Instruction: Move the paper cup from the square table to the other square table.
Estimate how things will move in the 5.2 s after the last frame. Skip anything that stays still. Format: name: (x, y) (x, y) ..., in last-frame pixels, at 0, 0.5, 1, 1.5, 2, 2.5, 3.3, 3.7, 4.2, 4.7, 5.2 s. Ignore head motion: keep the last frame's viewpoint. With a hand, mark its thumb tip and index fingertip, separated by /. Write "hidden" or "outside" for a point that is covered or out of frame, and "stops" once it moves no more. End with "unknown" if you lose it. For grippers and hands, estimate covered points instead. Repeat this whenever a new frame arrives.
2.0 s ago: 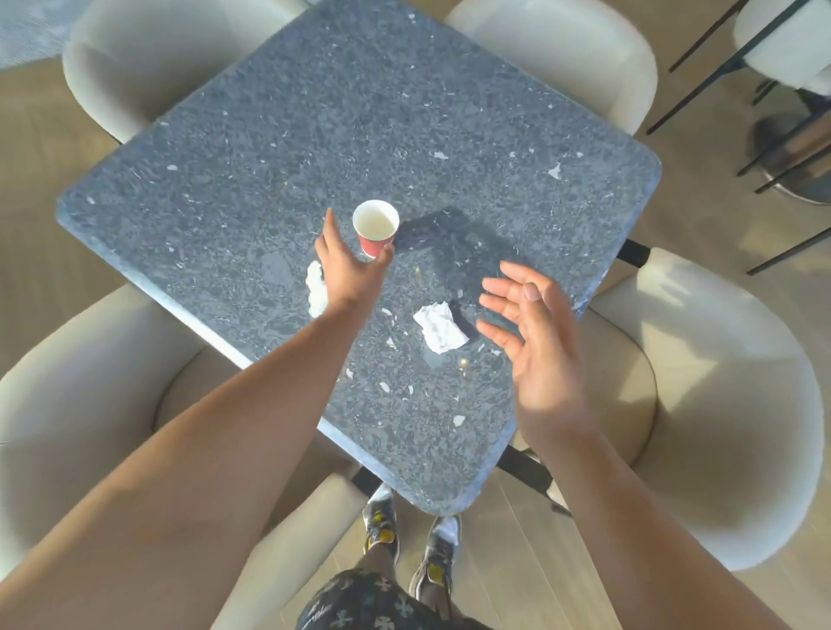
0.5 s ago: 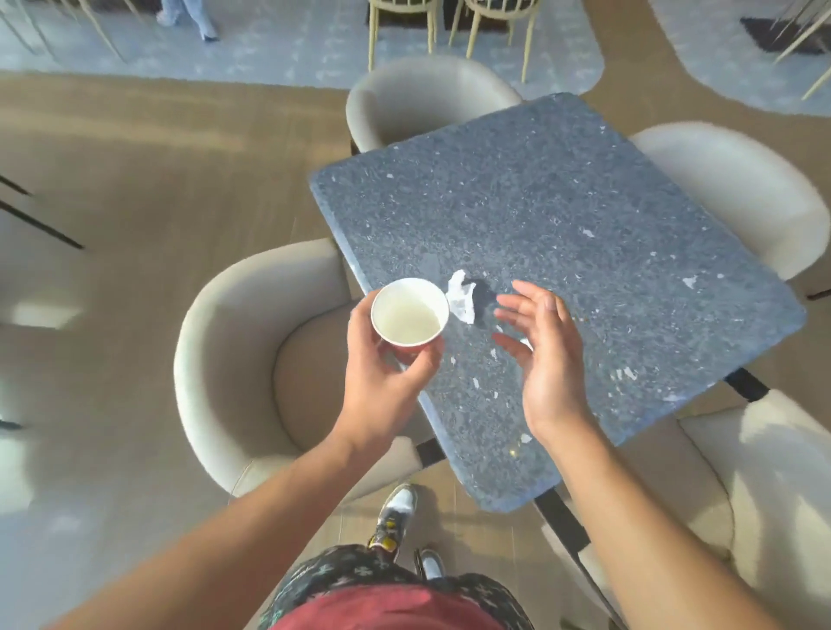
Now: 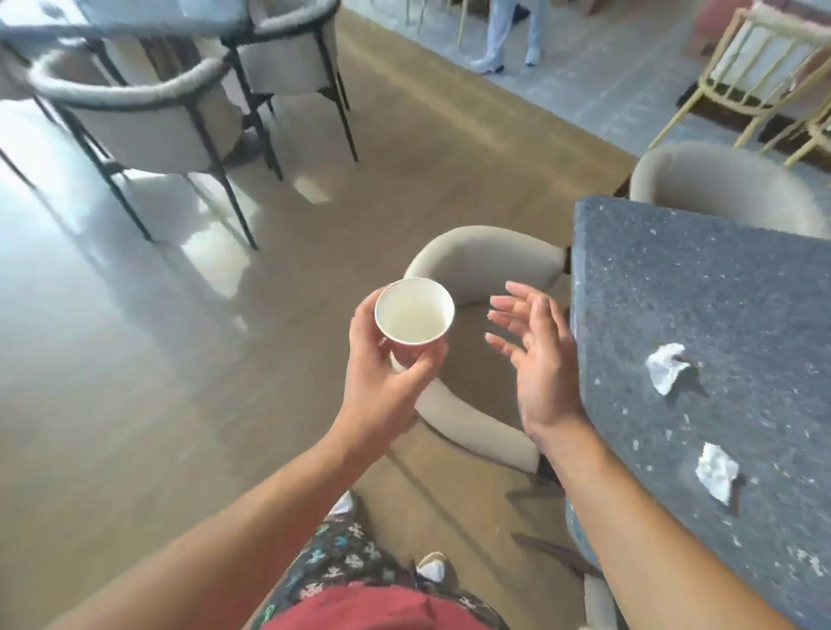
red paper cup: (414, 317) outside outside outside outside outside outside outside outside outside outside
left hand: (441, 341)/(399, 295) outside outside outside outside outside outside outside outside outside outside
right hand: (535, 295)/(502, 287) (9, 231)/(7, 241) outside outside outside outside outside outside outside outside outside

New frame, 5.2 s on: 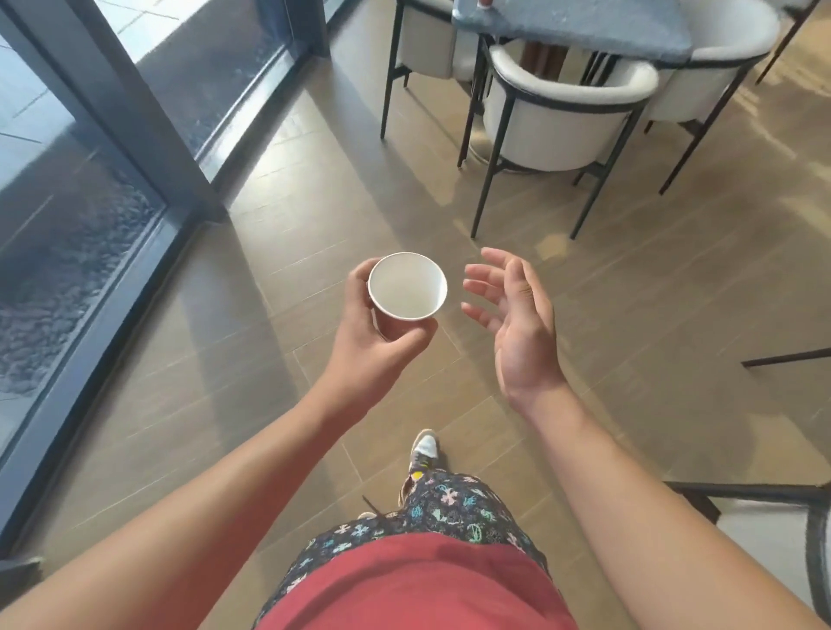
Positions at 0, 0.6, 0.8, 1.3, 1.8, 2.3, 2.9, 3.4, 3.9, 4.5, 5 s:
red paper cup: (406, 292) (445, 93) (456, 62) outside outside outside outside outside outside outside outside
left hand: (428, 328)/(398, 271) (462, 102)/(441, 72) (471, 68)/(453, 41) outside outside outside outside outside outside outside outside
right hand: (510, 262)/(479, 255) (523, 52)/(503, 57) (528, 26)/(510, 33) outside outside outside outside outside outside outside outside

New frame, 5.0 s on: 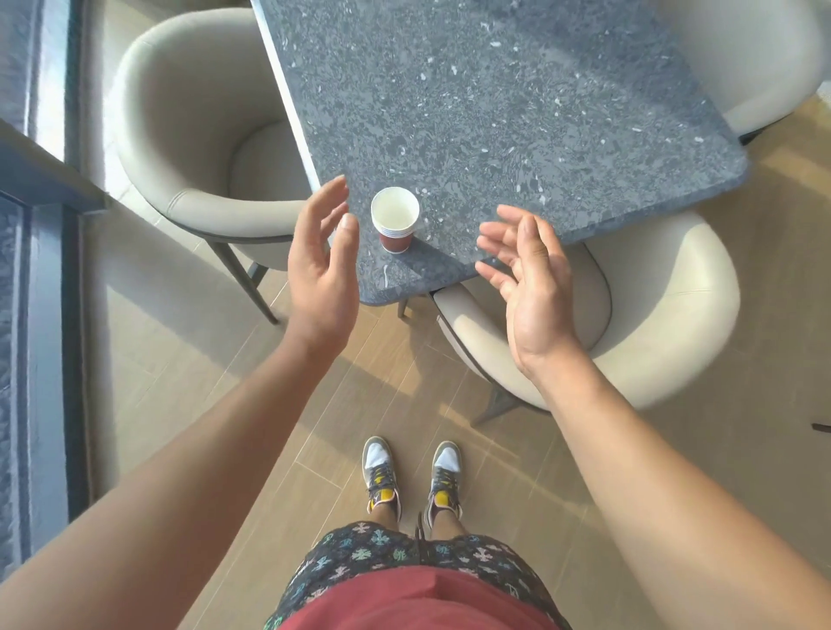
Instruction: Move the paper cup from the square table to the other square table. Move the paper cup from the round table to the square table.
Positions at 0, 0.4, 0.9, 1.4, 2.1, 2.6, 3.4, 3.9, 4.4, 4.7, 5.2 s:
left hand: (352, 216)/(346, 193) (503, 255)/(505, 215) outside outside unknown
right hand: (524, 221)/(495, 212) (681, 297)/(643, 271) outside unknown

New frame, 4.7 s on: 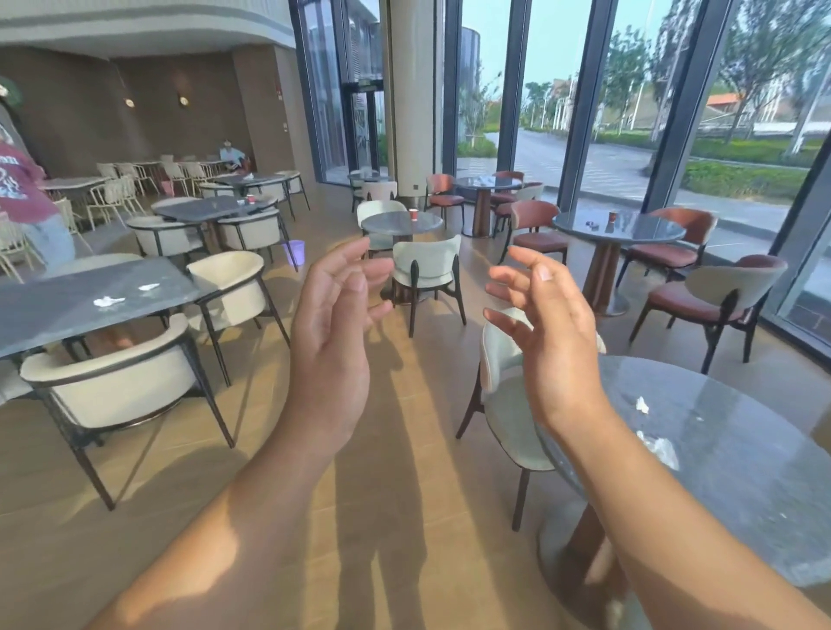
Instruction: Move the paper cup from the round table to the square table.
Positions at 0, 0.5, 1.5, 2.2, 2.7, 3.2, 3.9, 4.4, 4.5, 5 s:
left hand: (354, 269)/(369, 244) (346, 197)/(356, 189) (397, 181)/(400, 179) (452, 171)/(457, 170) (501, 167)/(505, 166) (531, 163)/(535, 164) (573, 168)/(575, 169) (591, 179)/(591, 176) (593, 180)/(593, 177) (600, 195)/(598, 191)
right hand: (532, 272)/(506, 256) (431, 207)/(422, 203) (437, 186)/(432, 185) (483, 177)/(481, 178) (530, 173)/(528, 174) (556, 168)/(556, 169) (594, 171)/(594, 172) (609, 176)/(610, 178) (610, 177)/(611, 179) (614, 180)/(616, 184)

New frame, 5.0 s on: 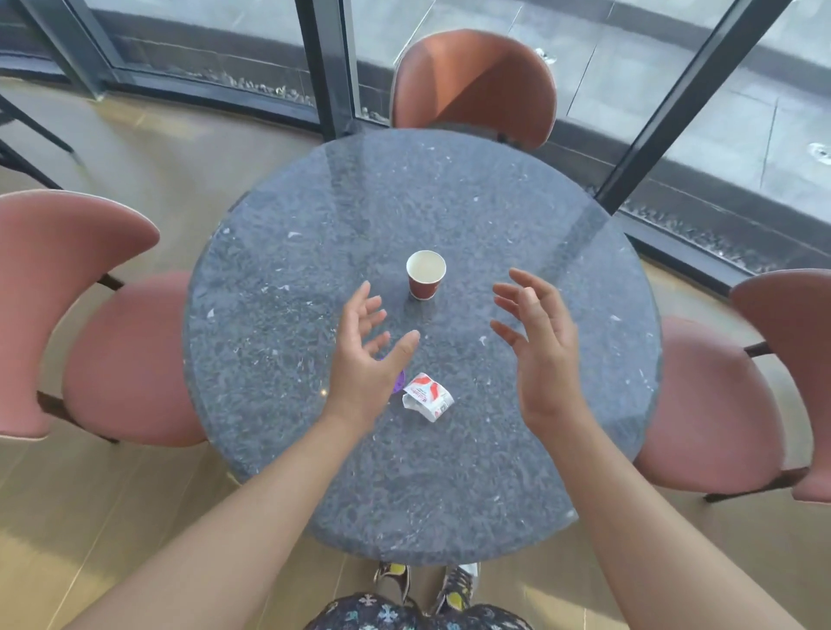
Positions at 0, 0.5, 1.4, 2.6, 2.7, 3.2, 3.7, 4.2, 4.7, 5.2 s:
red paper cup: (425, 274) (425, 274) (401, 303) outside hidden hidden hidden hidden hidden hidden
left hand: (416, 335)/(372, 287) (447, 293)/(399, 261) (428, 336)/(382, 273) unknown
right hand: (523, 291)/(506, 274) (553, 317)/(542, 303) (589, 303)/(564, 285) unknown

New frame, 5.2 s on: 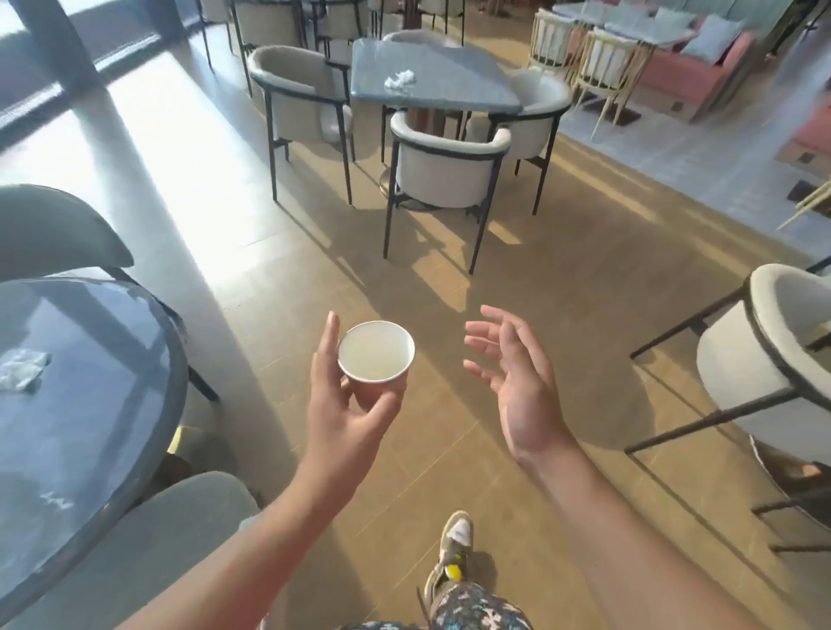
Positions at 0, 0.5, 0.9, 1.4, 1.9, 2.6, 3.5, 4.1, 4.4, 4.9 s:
red paper cup: (375, 360) (353, 168) (288, 97) (218, 23) outside outside outside outside outside outside
left hand: (405, 385)/(336, 312) (375, 176)/(327, 152) (307, 108)/(269, 83) (234, 31)/(206, 13) outside outside outside outside outside outside
right hand: (502, 322)/(477, 310) (424, 125)/(408, 133) (337, 64)/(326, 76) (264, 4)/(256, 14) outside outside outside outside outside outside

